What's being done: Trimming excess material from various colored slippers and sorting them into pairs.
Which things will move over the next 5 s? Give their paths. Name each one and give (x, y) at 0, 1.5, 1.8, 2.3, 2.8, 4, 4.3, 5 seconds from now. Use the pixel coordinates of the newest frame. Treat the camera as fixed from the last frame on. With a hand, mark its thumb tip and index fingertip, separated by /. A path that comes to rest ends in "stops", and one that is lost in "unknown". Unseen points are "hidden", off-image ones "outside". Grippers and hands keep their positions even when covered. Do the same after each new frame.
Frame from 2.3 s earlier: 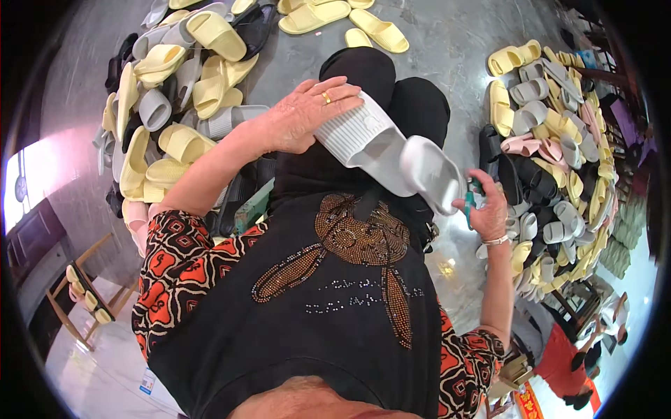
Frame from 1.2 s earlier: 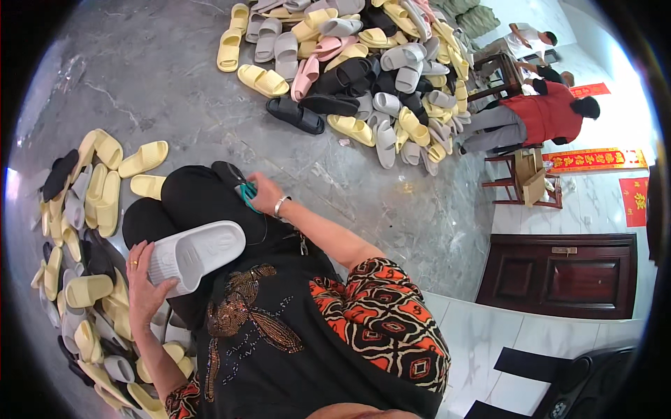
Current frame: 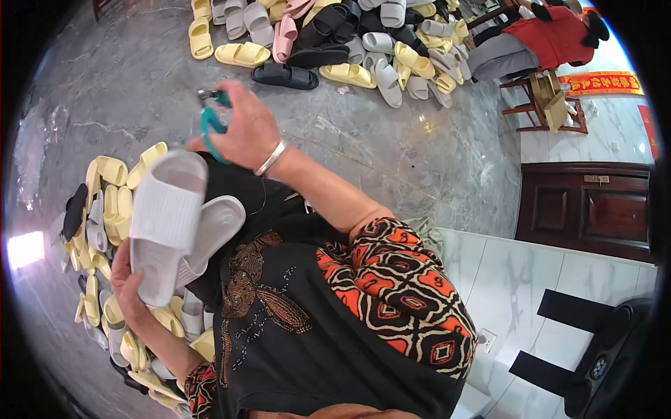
teal-handled scissors: (211, 117) (268, 165) (239, 170) (191, 192) outside (175, 98) (179, 101) (231, 80)
grey ribbed slipper: (215, 230) (188, 232) (180, 238) (166, 272) outside hidden hidden hidden
grey ribbed slipper: (168, 222) (224, 201) (206, 201) (182, 235) outside hidden hidden hidden
yellow ribbed slipper: (152, 186) (152, 186) (152, 186) (152, 186) (152, 186) (173, 187) (136, 195) (148, 258)
yellow ribbed slipper: (148, 161) (148, 161) (148, 161) (148, 161) (148, 161) (148, 161) (154, 173) (179, 182)
left hand: (139, 271)/(130, 236) (142, 260)/(152, 239) (155, 252)/(149, 246) (149, 290)/(148, 274) (160, 275)/(169, 266) (187, 182)/(183, 185) (136, 179)/(139, 185) (153, 273)/(149, 261)
right hand: (195, 148)/(216, 99) (260, 180)/(261, 156) (234, 180)/(231, 159) (191, 219)/(182, 195) outside (165, 102)/(170, 91) (168, 93)/(170, 95) (233, 58)/(209, 72)

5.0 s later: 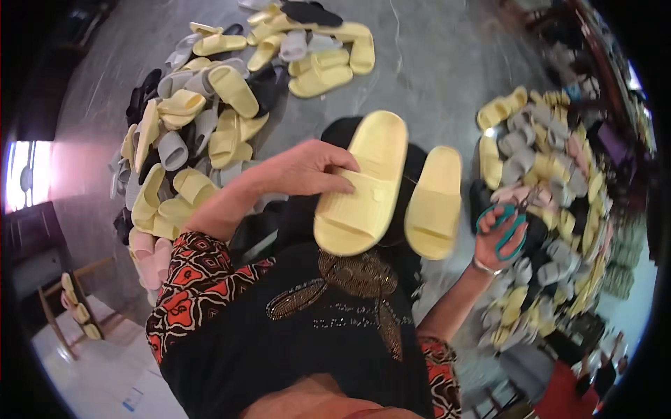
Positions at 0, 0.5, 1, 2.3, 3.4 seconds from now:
teal-handled scissors: (508, 223) (398, 243) (463, 231) (466, 221) (444, 208)
yellow ribbed slipper: (364, 183) (330, 194) (156, 93) (354, 173) (340, 188)
yellow ribbed slipper: (434, 202) (415, 217) (411, 218) (422, 223) (392, 232)
left hand: (347, 190)/(355, 180) (313, 206)/(316, 196) (136, 116)/(139, 116) (325, 217)/(327, 160) (312, 182)/(349, 158)
right hand: (526, 224)/(512, 200) (422, 228)/(376, 234) (459, 219)/(460, 208) (453, 232)/(455, 204) (427, 205)/(444, 184)

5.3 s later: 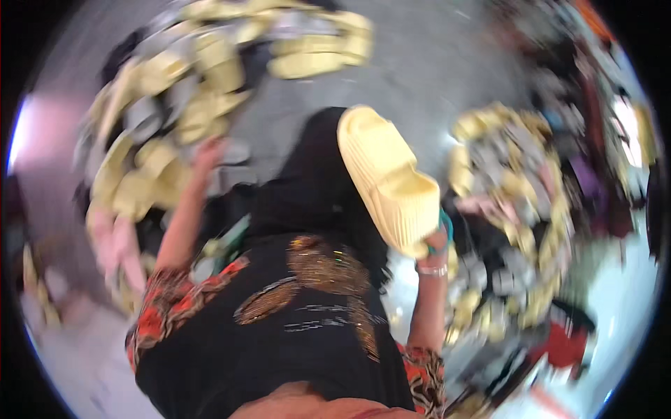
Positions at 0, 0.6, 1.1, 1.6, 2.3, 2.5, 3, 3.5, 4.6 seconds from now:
teal-handled scissors: (445, 225) (467, 248) (454, 247) (461, 259) (409, 241) (428, 234) (449, 231) (491, 240) (398, 275)
yellow ribbed slipper: (407, 209) (474, 254) (507, 278) hidden hidden hidden hidden hidden hidden
yellow ribbed slipper: (163, 162) (168, 159) (269, 111) (331, 212) (302, 196) (264, 85) (359, 207) (365, 209) (331, 195)
yellow ribbed slipper: (147, 192) (147, 192) (293, 57) (392, 249) (378, 248) (389, 237) (471, 236) (488, 233) (411, 220)
left hand: (224, 148)/(228, 138) (171, 156)/(160, 156) (218, 118)/(227, 102) (321, 206)/(323, 203) (284, 185)/(292, 177) (232, 84)/(237, 75) (317, 191)/(332, 199) (326, 218)/(350, 193) (301, 167)/(303, 160)
right hand: (427, 228)/(425, 208) (480, 239)/(473, 238) (460, 235)/(454, 235) (484, 258)/(463, 236) (433, 230)/(393, 228) (414, 227)/(436, 220) (439, 233)/(458, 222) (483, 229)/(504, 232) (416, 273)/(407, 257)

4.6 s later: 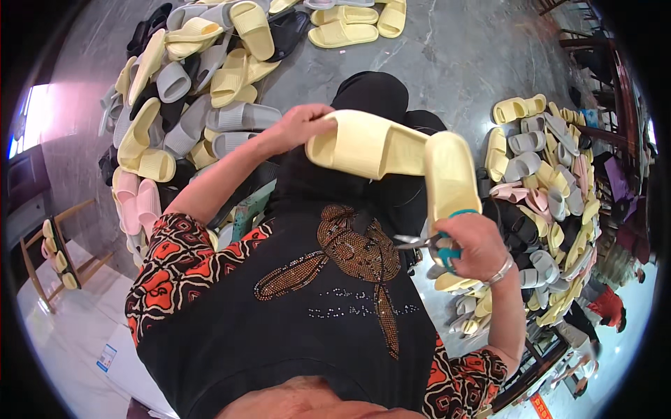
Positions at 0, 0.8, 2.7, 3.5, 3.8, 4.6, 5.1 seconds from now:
teal-handled scissors: (435, 244) (482, 198) (505, 219) (463, 226) (464, 218) (479, 233) (481, 209)
yellow ribbed slipper: (367, 145) (363, 125) hidden hidden hidden hidden hidden
yellow ribbed slipper: (452, 183) (413, 187) hidden hidden hidden hidden hidden
grey ribbed slipper: (235, 144) (235, 144) (235, 144) (218, 141) (186, 107) (362, 166) (429, 174)
grey ribbed slipper: (243, 117) (243, 117) (243, 117) (243, 117) (275, 111) (406, 102) (435, 100)
left hand: (335, 124)/(337, 118) (359, 88)/(364, 91) (261, 136)/(256, 141) (242, 140)/(233, 141) (230, 95)/(222, 98) (336, 143)/(337, 135) (403, 192)/(408, 176)
right hand: (454, 244)/(446, 224) (462, 189)/(483, 175) (515, 211)/(510, 206) (471, 212)/(465, 215) (471, 207)/(466, 211) (492, 226)/(484, 219) (491, 202)/(478, 178)

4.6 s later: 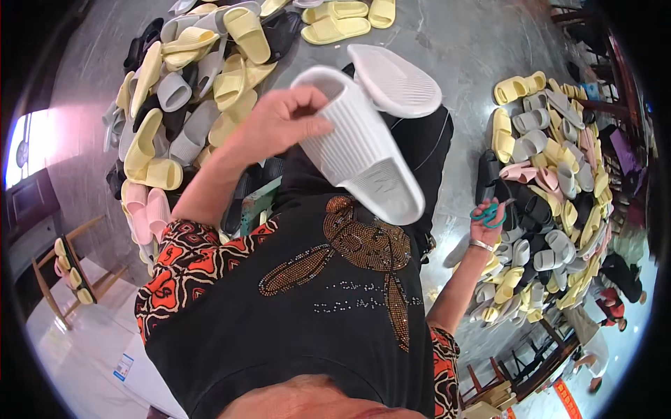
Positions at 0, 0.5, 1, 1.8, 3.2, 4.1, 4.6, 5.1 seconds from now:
teal-handled scissors: (490, 214) (488, 186) (492, 194) (429, 170) (432, 122) (445, 130) (460, 145) (442, 189)
grey ribbed slipper: (356, 147) (428, 151) (374, 143) (317, 151) (380, 182) (370, 193) (354, 147) (359, 150)
grey ribbed slipper: (395, 81) (420, 72) (405, 125) (363, 127) (363, 127) (386, 93) (412, 116) (411, 115)
left hand: (330, 128)/(330, 120) (399, 167)/(402, 149) (357, 120)/(358, 112) (278, 139)/(283, 133) (344, 179)/(353, 170) (331, 199)/(337, 184) (328, 131)/(333, 126) (329, 135)/(332, 129)
right hand: (502, 205)/(494, 200) (497, 178)/(482, 156) (507, 193)/(490, 175) (465, 168)/(407, 170) (457, 112)/(414, 110) (434, 118)/(436, 109) (452, 136)/(464, 128) (448, 198)/(429, 177)

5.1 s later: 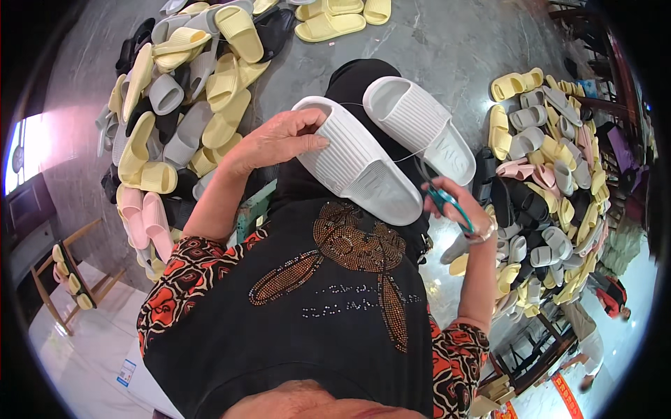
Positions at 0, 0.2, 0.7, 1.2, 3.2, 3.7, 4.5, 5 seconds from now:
teal-handled scissors: (440, 196) (451, 187) (489, 172) (457, 125) (577, 219) (489, 194) (471, 186) (476, 186)
grey ribbed slipper: (356, 162) (353, 165) (202, 20) (466, 52) (593, 178) hidden hidden hidden
grey ribbed slipper: (418, 128) (418, 128) (418, 128) (418, 128) (612, 151) hidden hidden hidden
black ribbed slipper: (237, 204) (237, 204) (237, 204) hidden hidden hidden (225, 138) (322, 3)
black ribbed slipper: hidden hidden (273, 164) hidden hidden hidden (265, 152) (325, 95)
left hand: (325, 143)/(328, 137) (317, 149)/(323, 142) (177, 48)/(186, 39) (414, 68)/(422, 76) (286, 85)/(288, 91) (243, 170)/(231, 162) (237, 127)/(232, 114) outside
right hand: (446, 207)/(427, 183) (469, 202)/(440, 168) (495, 178)/(482, 152) (433, 113)/(463, 105) (586, 215)/(584, 210) (501, 180)/(495, 184) (477, 170)/(476, 173) (485, 172)/(480, 171)

